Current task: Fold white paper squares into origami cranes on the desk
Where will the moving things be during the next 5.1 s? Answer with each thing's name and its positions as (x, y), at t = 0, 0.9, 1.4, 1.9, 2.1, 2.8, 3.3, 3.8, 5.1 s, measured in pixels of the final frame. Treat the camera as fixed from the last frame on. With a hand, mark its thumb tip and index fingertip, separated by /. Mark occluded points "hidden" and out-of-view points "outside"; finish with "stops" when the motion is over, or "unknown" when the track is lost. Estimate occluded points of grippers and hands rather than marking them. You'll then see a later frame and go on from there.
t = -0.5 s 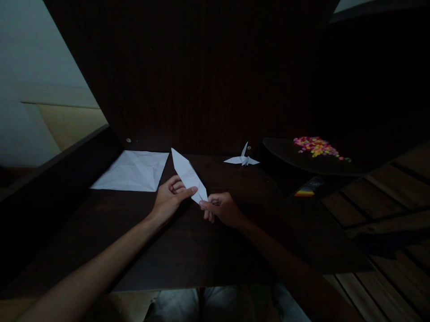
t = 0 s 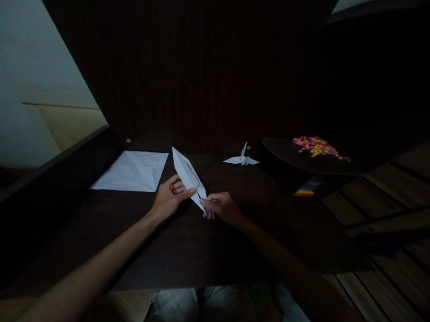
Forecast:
partly folded white origami paper: (190, 181) (200, 188) (198, 188) (203, 196) (203, 197) (204, 192) (203, 192) (203, 194) (204, 190)
left hand: (197, 192)/(191, 180) (201, 196)/(199, 192) (199, 192)/(196, 195) (204, 197)/(200, 206) (203, 197)/(197, 207) (202, 196)/(197, 179) (202, 196)/(201, 186) (199, 197)/(201, 193) (202, 197)/(202, 184)
right hand: (200, 200)/(205, 211) (202, 195)/(205, 207) (201, 199)/(206, 209) (206, 195)/(211, 202) (205, 195)/(211, 202) (206, 194)/(211, 179) (206, 196)/(210, 173) (210, 195)/(204, 193) (208, 194)/(212, 188)

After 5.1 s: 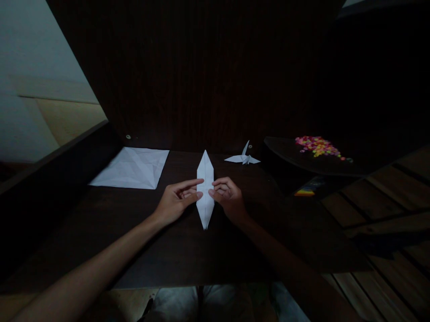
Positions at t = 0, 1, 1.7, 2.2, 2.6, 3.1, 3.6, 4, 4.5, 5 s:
partly folded white origami paper: (206, 189) (204, 189) (205, 185) (204, 192) (204, 194) (202, 196) (201, 197) (200, 200) (198, 207) (201, 205)
left hand: (204, 195)/(203, 182) (204, 196)/(203, 180) (200, 195)/(203, 192) (200, 193)/(196, 189) (202, 197)/(200, 188) (202, 194)/(203, 194) (202, 196)/(205, 187) (202, 198)/(204, 191) (204, 198)/(200, 197) (204, 195)/(203, 191)
right hand: (210, 192)/(214, 186) (209, 194)/(208, 182) (210, 194)/(208, 193) (206, 198)/(207, 187) (208, 194)/(207, 191) (213, 189)/(213, 187) (212, 192)/(213, 187) (211, 193)/(213, 190) (207, 193)/(212, 180) (207, 193)/(205, 197)

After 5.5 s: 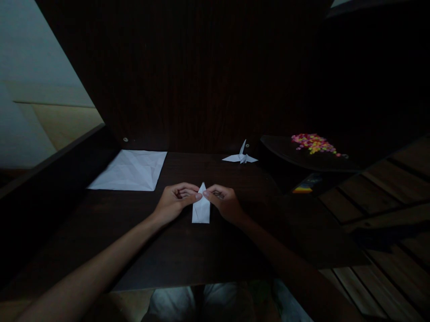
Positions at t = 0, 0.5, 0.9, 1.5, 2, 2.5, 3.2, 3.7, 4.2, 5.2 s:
partly folded white origami paper: (202, 206) (201, 211) (199, 204) (201, 202) (201, 197) (202, 197) (205, 199) (205, 200) (204, 200) (202, 195)
left hand: (203, 198)/(201, 191) (203, 197)/(202, 200) (199, 191)/(197, 193) (199, 191)/(193, 197) (198, 191)/(195, 193) (197, 189)/(195, 192) (200, 193)/(196, 195) (201, 196)/(197, 196) (200, 194)/(197, 195) (198, 190)/(196, 191)
right hand: (204, 194)/(204, 198) (204, 198)/(206, 205) (198, 206)/(201, 205) (201, 201)/(206, 204) (203, 196)/(205, 199) (207, 191)/(208, 199) (208, 194)/(207, 197) (209, 196)/(206, 198) (211, 193)/(207, 200) (208, 189)/(207, 195)

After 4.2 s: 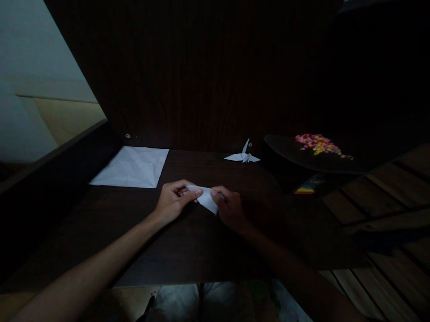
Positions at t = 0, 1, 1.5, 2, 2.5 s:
left hand: (202, 193)/(199, 193) (200, 188)/(198, 189) (203, 191)/(201, 192) (206, 198)/(202, 200) (205, 201)/(203, 207)

